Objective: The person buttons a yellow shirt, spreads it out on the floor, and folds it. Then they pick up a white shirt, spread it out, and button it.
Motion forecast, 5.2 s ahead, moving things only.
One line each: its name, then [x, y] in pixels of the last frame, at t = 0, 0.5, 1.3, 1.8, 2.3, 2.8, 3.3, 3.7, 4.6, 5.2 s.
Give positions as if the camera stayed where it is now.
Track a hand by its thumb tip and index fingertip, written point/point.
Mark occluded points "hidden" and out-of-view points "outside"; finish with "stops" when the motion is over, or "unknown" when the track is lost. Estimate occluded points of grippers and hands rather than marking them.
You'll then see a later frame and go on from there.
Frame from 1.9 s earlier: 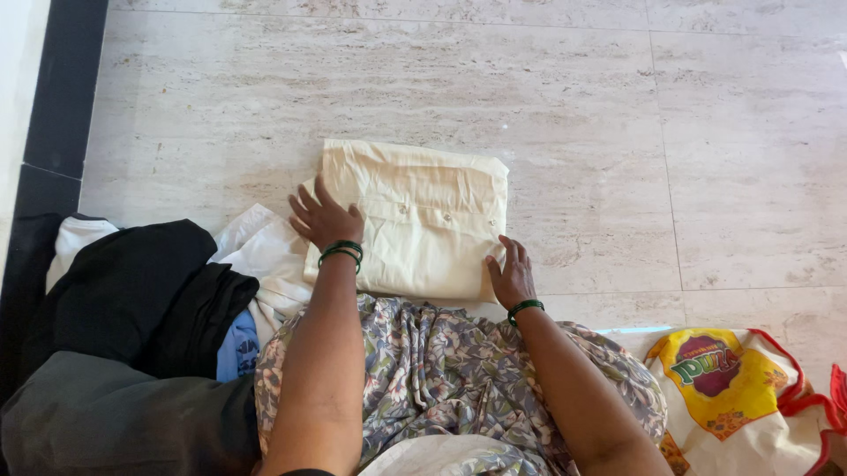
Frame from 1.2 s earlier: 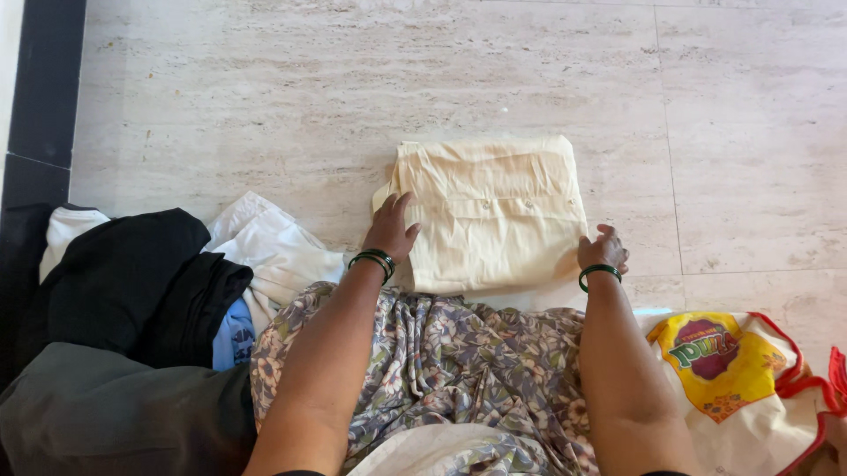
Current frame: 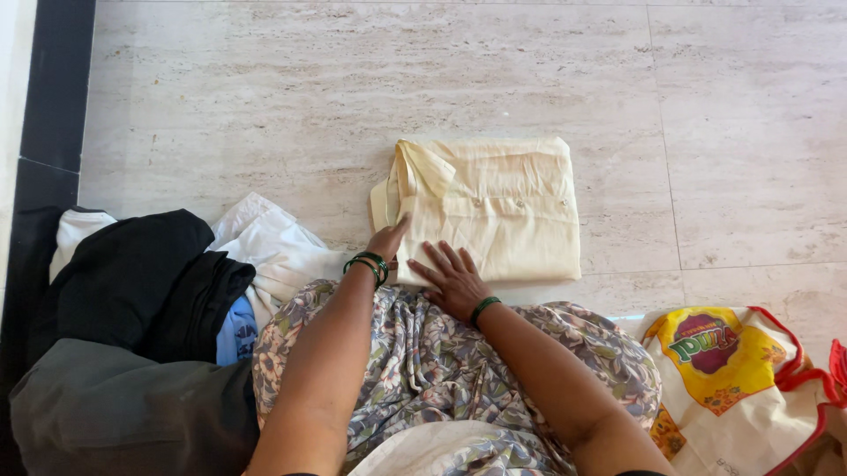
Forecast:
pale yellow shirt: [483, 212] [485, 213] [484, 222] [483, 223] [484, 221] [481, 220] [479, 221] [479, 221] [487, 226] [459, 222]
left hand: [407, 214]/[399, 233] [409, 245]/[392, 223] [425, 189]/[433, 186] [418, 214]/[404, 198] [418, 226]/[393, 194] [404, 213]/[394, 206] [434, 234]/[428, 198] [424, 239]/[413, 202] [469, 244]/[476, 197] [457, 215]/[459, 192]
right hand: [421, 295]/[410, 261] [435, 286]/[430, 253] [454, 285]/[448, 253] [449, 277]/[445, 254] [454, 272]/[447, 252] [454, 272]/[447, 253] [474, 249]/[483, 222] [521, 240]/[541, 217] [566, 241]/[574, 229] [479, 233]/[495, 196]

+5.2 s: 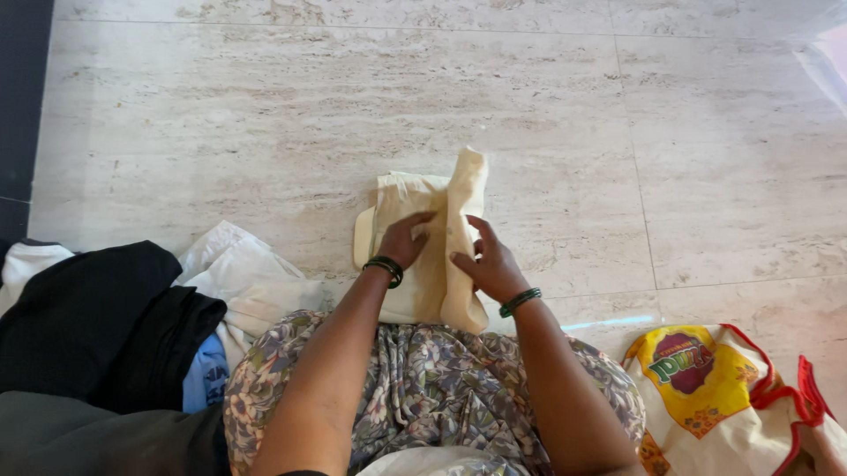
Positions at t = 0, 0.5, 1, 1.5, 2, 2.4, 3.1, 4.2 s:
pale yellow shirt: [434, 246] [399, 246] [401, 249] [409, 257] [412, 261] [427, 254] [444, 243] [446, 237]
left hand: [432, 236]/[433, 211] [374, 220]/[365, 212] [374, 232]/[347, 219] [380, 239]/[354, 222] [381, 242]/[359, 227] [386, 232]/[367, 221] [372, 217]/[362, 221] [379, 215]/[374, 208]
right hand: [456, 259]/[471, 219] [384, 279]/[384, 254] [428, 273]/[441, 246] [440, 263]/[439, 250] [432, 273]/[437, 258] [453, 258]/[460, 236] [448, 299]/[423, 270] [518, 236]/[524, 234]

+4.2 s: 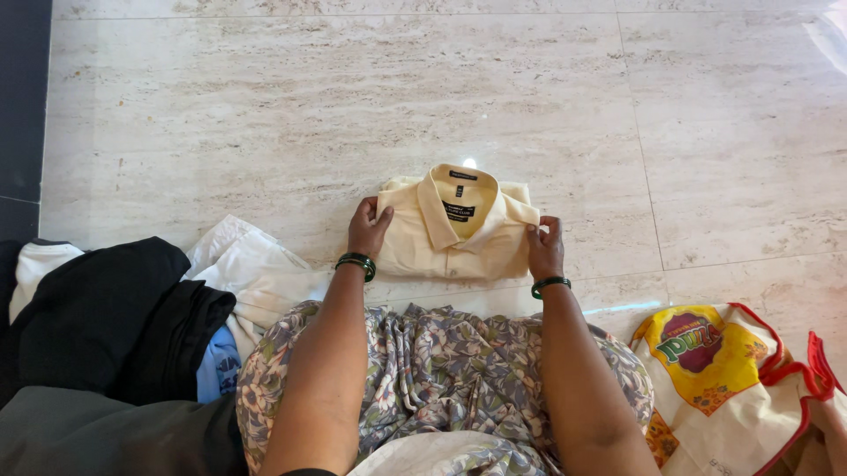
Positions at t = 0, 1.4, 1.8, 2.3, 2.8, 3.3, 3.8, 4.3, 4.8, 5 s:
pale yellow shirt: [458, 230] [450, 252] [449, 251] stops
left hand: [392, 209]/[386, 203] [396, 239]/[387, 226] [391, 224]/[383, 221] [424, 226]/[400, 191] [433, 247]/[416, 212] [436, 244]/[438, 213] [441, 251]/[439, 246] [444, 255]/[438, 247] [454, 264]/[447, 225] [453, 270]/[436, 215]
right hand: [530, 227]/[537, 225] [513, 243]/[522, 240] [515, 239]/[521, 236] [509, 228]/[523, 206] [474, 243]/[486, 216] [485, 249]/[477, 223] [464, 253]/[462, 249] [454, 264]/[454, 256] [452, 253]/[457, 228] [451, 255]/[463, 219]

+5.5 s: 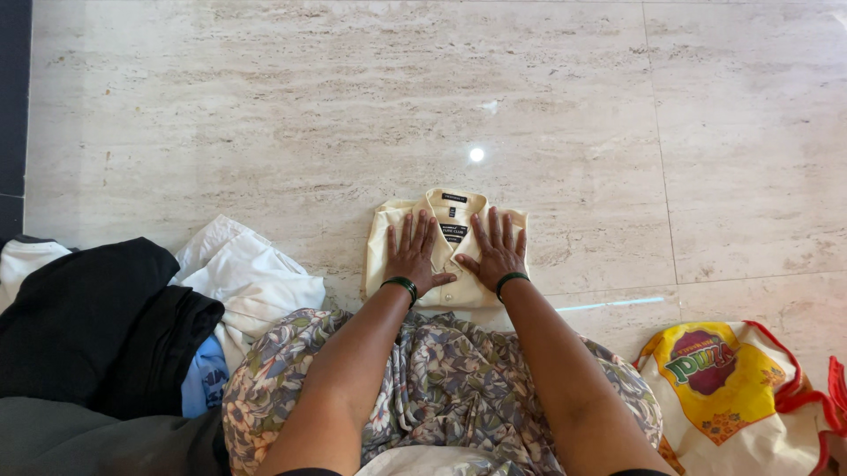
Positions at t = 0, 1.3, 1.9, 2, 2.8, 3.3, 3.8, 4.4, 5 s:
pale yellow shirt: [447, 253] [450, 257] [450, 269] [456, 272] [510, 300] outside outside [767, 474] [714, 401]
cloth bag with red trim and yellow print: [737, 398] [737, 398] [737, 398] [737, 398] [737, 398] [737, 398] [737, 398] [748, 453] [741, 441]
left hand: [456, 280]/[432, 218] [395, 227]/[379, 194] [418, 231]/[410, 219] [431, 238]/[425, 225] [524, 247]/[512, 202] [708, 464]/[693, 399] outside outside [719, 471]/[719, 470]
right hand: [454, 257]/[475, 215] [506, 239]/[532, 209] [476, 249]/[496, 195] [476, 260]/[491, 191] [542, 311]/[544, 281] outside outside outside/[805, 474] [705, 408]/[731, 416]

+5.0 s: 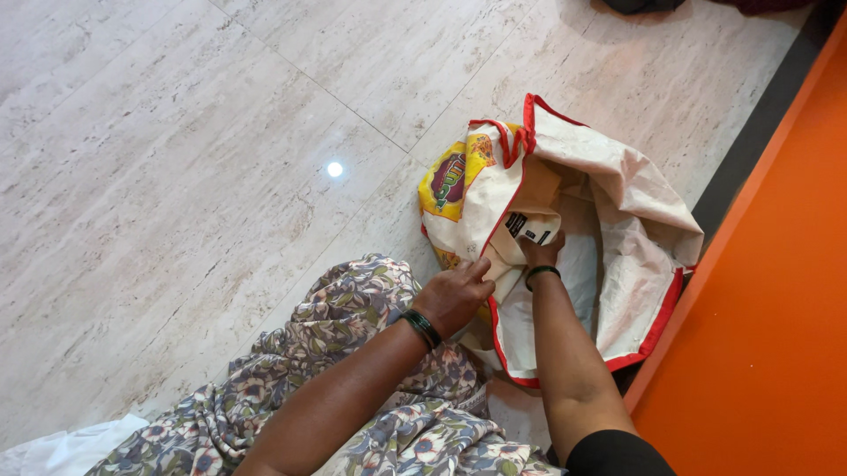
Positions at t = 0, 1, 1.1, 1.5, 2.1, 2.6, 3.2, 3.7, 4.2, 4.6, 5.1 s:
pale yellow shirt: [524, 225] [468, 312] [468, 312] hidden hidden hidden hidden hidden hidden hidden hidden
white shirt with red label: [95, 472] [95, 472] [95, 472] [95, 472] [111, 449] outside outside [226, 319] [195, 323] [80, 388] [116, 340]
cloth bag with red trim and yellow print: [553, 238] [401, 316] stops
left hand: [480, 294]/[480, 293] outside outside outside [121, 453]/[128, 449] outside outside [176, 406]/[115, 384] [94, 363]/[85, 354] [34, 338]/[37, 319] [178, 229]/[174, 191]
right hand: [522, 236]/[548, 223] [403, 189]/[399, 176] [302, 242]/[291, 234] [298, 339]/[289, 332] [301, 340]/[298, 331] [294, 344]/[290, 336] [258, 360]/[244, 315] [293, 300]/[293, 273] [290, 335]/[283, 318] [267, 329]/[265, 273] [257, 351]/[243, 308]

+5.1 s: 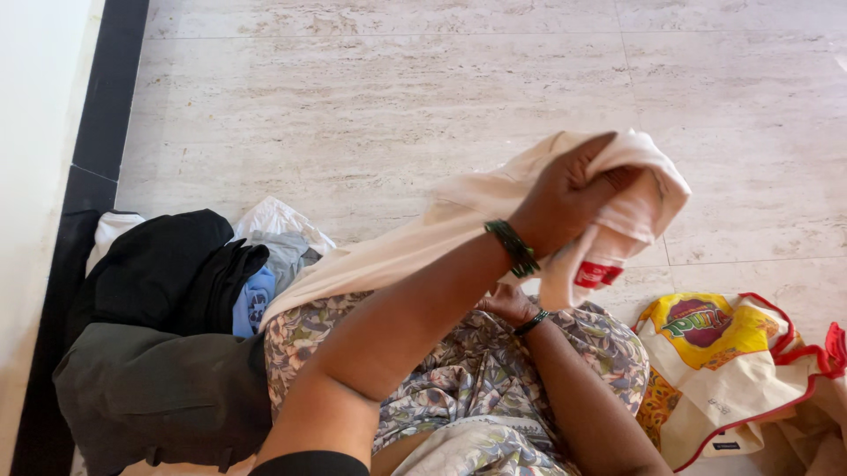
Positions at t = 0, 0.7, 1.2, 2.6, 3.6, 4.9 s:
white shirt with red label: [510, 212] [642, 216] [566, 195] [419, 164] [463, 186] [511, 198]
left hand: [628, 180]/[640, 153] [493, 274]/[476, 270] [662, 65]/outside [484, 267]/[481, 259] [443, 269]/[442, 255] [412, 260]/[412, 255]
right hand: [475, 283]/[477, 244] [807, 189]/[766, 147] [612, 208]/[608, 204] [602, 193]/[606, 180] [615, 226]/[644, 197] [529, 283]/[534, 275]

